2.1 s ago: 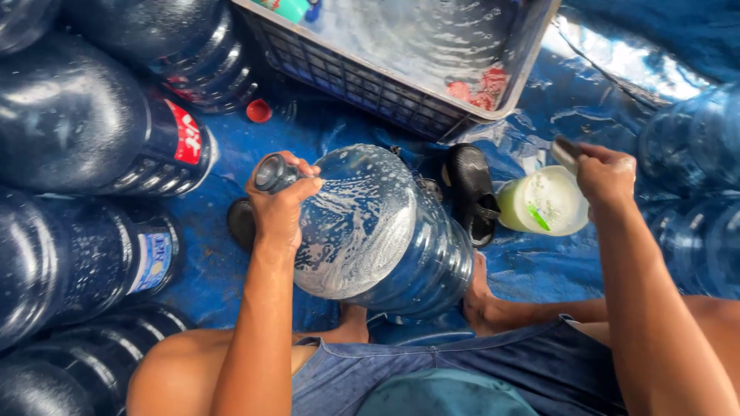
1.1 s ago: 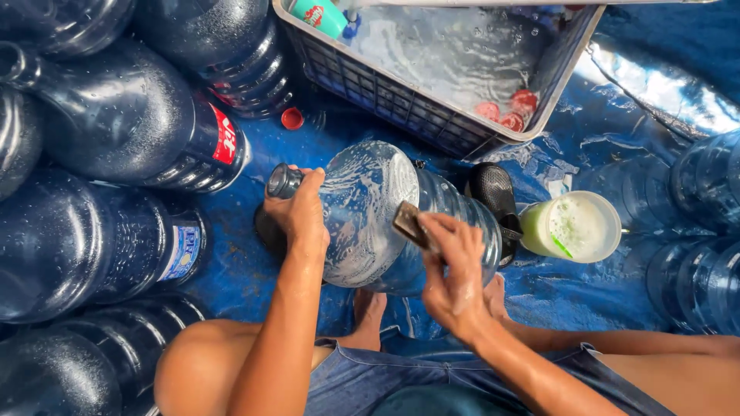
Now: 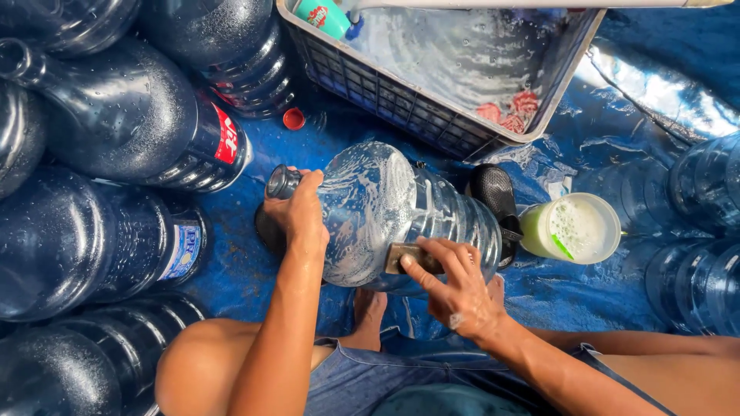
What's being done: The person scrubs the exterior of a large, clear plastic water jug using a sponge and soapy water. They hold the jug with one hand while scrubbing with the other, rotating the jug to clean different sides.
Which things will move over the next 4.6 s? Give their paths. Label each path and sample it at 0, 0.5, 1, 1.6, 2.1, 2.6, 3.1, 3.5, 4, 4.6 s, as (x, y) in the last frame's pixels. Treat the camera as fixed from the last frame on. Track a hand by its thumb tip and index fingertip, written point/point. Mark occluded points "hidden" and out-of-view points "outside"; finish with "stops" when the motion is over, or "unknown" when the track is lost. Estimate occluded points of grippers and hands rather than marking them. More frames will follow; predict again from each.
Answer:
soapy clear plastic water jug: (387, 220) (385, 227) (394, 226) (402, 246) (404, 250) (390, 242) (392, 243) (387, 237) (386, 236) (404, 243)
small brown-grey sponge: (408, 259) (418, 203) (367, 254) (401, 218) (429, 213) (405, 255) (435, 205) (437, 206) (402, 273) (407, 228)
left hand: (325, 169)/(300, 168) (334, 173)/(310, 169) (348, 175)/(328, 170) (379, 197)/(361, 182) (383, 204)/(361, 185) (362, 201)/(340, 180) (357, 196)/(336, 176) (347, 187)/(326, 172) (343, 186)/(324, 171) (388, 227)/(382, 188)
right hand: (439, 265)/(407, 244) (442, 253)/(404, 215) (423, 249)/(364, 220) (453, 249)/(399, 210) (473, 247)/(425, 210) (460, 259)/(422, 234) (465, 248)/(423, 215) (449, 250)/(427, 222) (445, 270)/(413, 250) (460, 256)/(411, 213)

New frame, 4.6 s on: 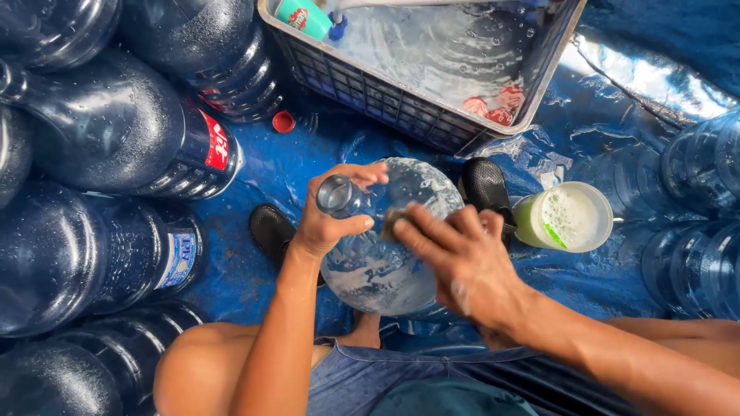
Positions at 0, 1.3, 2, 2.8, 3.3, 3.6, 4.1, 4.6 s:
soapy clear plastic water jug: (393, 239) (384, 228) (371, 229) (378, 233) (380, 234) (377, 233) (385, 241) (384, 240)
small brown-grey sponge: (395, 224) (382, 223) (417, 229) (425, 218) (405, 212) (433, 211) (389, 223) (378, 264)
left hand: (376, 224)/(368, 185) (347, 177)/(308, 149) (326, 173)/(299, 159) (336, 178)/(313, 162) (343, 183)/(322, 162) (340, 183)/(316, 163) (357, 195)/(336, 171) (358, 203)/(337, 180)
right hand: (450, 249)/(397, 209) (437, 234)/(384, 202) (427, 257)/(403, 234) (431, 258)/(409, 235) (434, 246)/(401, 228) (442, 249)/(413, 231) (426, 251)/(384, 226) (431, 253)/(382, 238)

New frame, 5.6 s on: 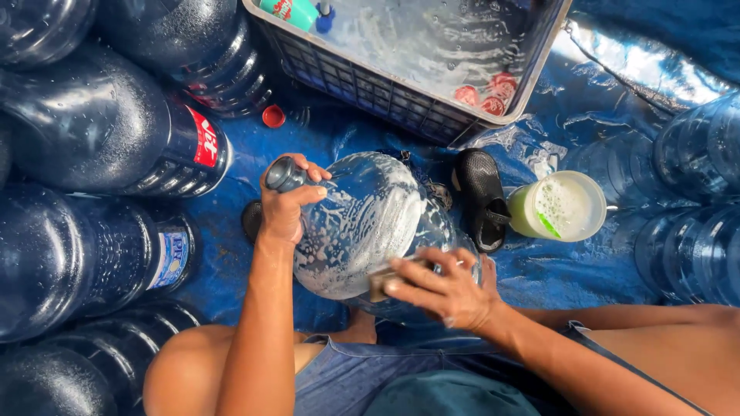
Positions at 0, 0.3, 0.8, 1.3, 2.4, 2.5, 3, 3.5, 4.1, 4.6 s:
soapy clear plastic water jug: (372, 231) (372, 234) (380, 243) (396, 253) (379, 241) (380, 245) (374, 237) (379, 228) stops
small brown-grey sponge: (385, 283) (389, 241) (414, 188) (375, 184) (371, 270) (396, 208) (405, 204) (385, 263) (381, 225) (353, 262)
left hand: (330, 194)/(307, 170) (338, 208)/(317, 183) (363, 221)/(345, 194) (382, 225)/(362, 150) (348, 204)/(325, 180) (350, 206)/(328, 182) (334, 195)/(309, 174) (321, 185)/(297, 168) (304, 180)/(278, 171) (318, 192)/(293, 177)
right hand: (424, 272)/(395, 263) (441, 258)/(399, 235) (429, 234)/(397, 188) (413, 203)/(388, 170) (434, 262)/(376, 232) (441, 236)/(390, 202) (427, 248)/(404, 212) (420, 263)/(397, 231) (410, 255)/(379, 230) (410, 268)/(366, 237)

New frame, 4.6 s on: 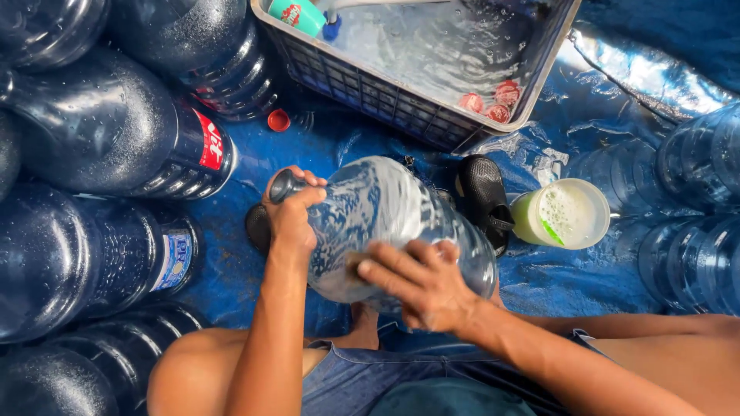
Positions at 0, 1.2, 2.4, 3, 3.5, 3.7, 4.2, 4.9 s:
soapy clear plastic water jug: (384, 233) (397, 252) (389, 206) (383, 199) (376, 208) (366, 216) stops
small brown-grey sponge: (361, 267) (388, 227) (637, 144) (533, 212) (520, 202) (422, 195) (415, 231) (414, 183)
left hand: (326, 195)/(302, 180) (364, 232)/(345, 209) (333, 170)/(320, 156) (340, 166)/(317, 155) (314, 177)/(292, 176) (302, 184)/(279, 188) (275, 185)/(261, 191) (292, 174)/(275, 179)
right hand: (417, 274)/(374, 243) (434, 228)/(384, 206) (669, 147)/(647, 131) (526, 209)/(542, 208) (527, 216)/(524, 197) (442, 219)/(443, 187) (405, 252)/(409, 220) (406, 209)/(416, 183)

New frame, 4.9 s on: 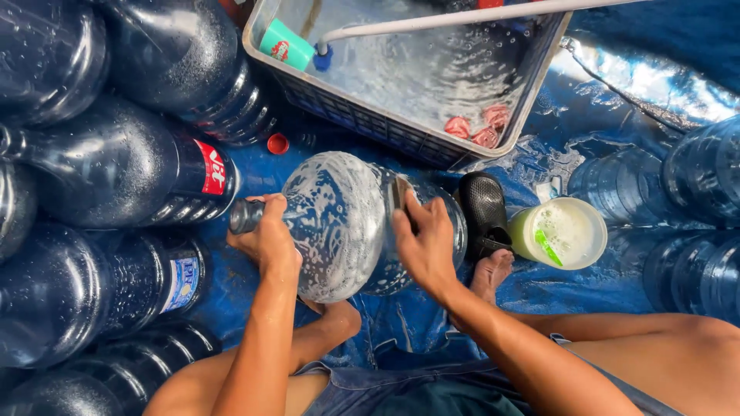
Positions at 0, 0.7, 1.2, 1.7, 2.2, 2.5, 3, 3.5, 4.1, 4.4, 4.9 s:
soapy clear plastic water jug: (358, 225) (360, 222) (359, 248) (367, 251) (362, 245) (378, 238) (365, 227) (357, 221) (350, 233) (357, 225) (363, 229)
small brown-grey sponge: (401, 196) (418, 229) (400, 221) (407, 202) (431, 227) (564, 208) (526, 205) (379, 162) (400, 187) (420, 204) (402, 183)
left hand: (283, 193)/(266, 199) (281, 186)/(267, 190) (289, 204)/(270, 218) (302, 203)/(279, 215) (290, 192)/(274, 209) (321, 202)/(299, 195) (307, 208)/(281, 201) (294, 206)/(270, 207) (293, 212)/(268, 209) (294, 208)/(270, 207) (311, 204)/(287, 201)
right hand: (394, 223)/(403, 196) (406, 241)/(414, 212) (408, 241)/(411, 209) (413, 224)/(412, 196) (440, 240)/(437, 213) (550, 222)/(556, 206) (528, 224)/(527, 199) (387, 190)/(385, 162) (404, 229)/(408, 196) (415, 230)/(420, 198) (410, 197)/(409, 168)

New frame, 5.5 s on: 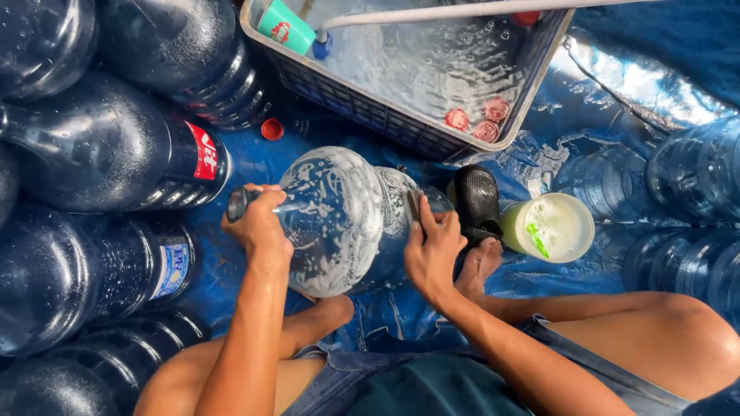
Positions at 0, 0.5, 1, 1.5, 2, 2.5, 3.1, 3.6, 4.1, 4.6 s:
soapy clear plastic water jug: (353, 223) (354, 225) (355, 225) (356, 228) (365, 234) (362, 231) (382, 241) (360, 238) (350, 239) (345, 230)
small brown-grey sponge: (415, 208) (391, 251) (415, 246) (394, 249) (393, 183) (412, 246) (414, 185) (429, 238) (419, 242) (395, 270)
left hand: (290, 196)/(267, 196) (269, 195)/(263, 194) (268, 196)/(264, 195) (278, 196)/(272, 198) (296, 196)/(282, 197) (289, 195)/(275, 198) (335, 207)/(317, 202) (290, 202)/(271, 205) (281, 203)/(259, 202) (255, 194)/(237, 205)
right hand: (408, 234)/(415, 205) (394, 261)/(400, 224) (407, 270)/(413, 235) (388, 261)/(400, 226) (391, 207)/(400, 176) (410, 257)/(418, 228) (413, 193)/(409, 184) (423, 252)/(425, 223) (426, 250)/(415, 225) (420, 274)/(398, 250)

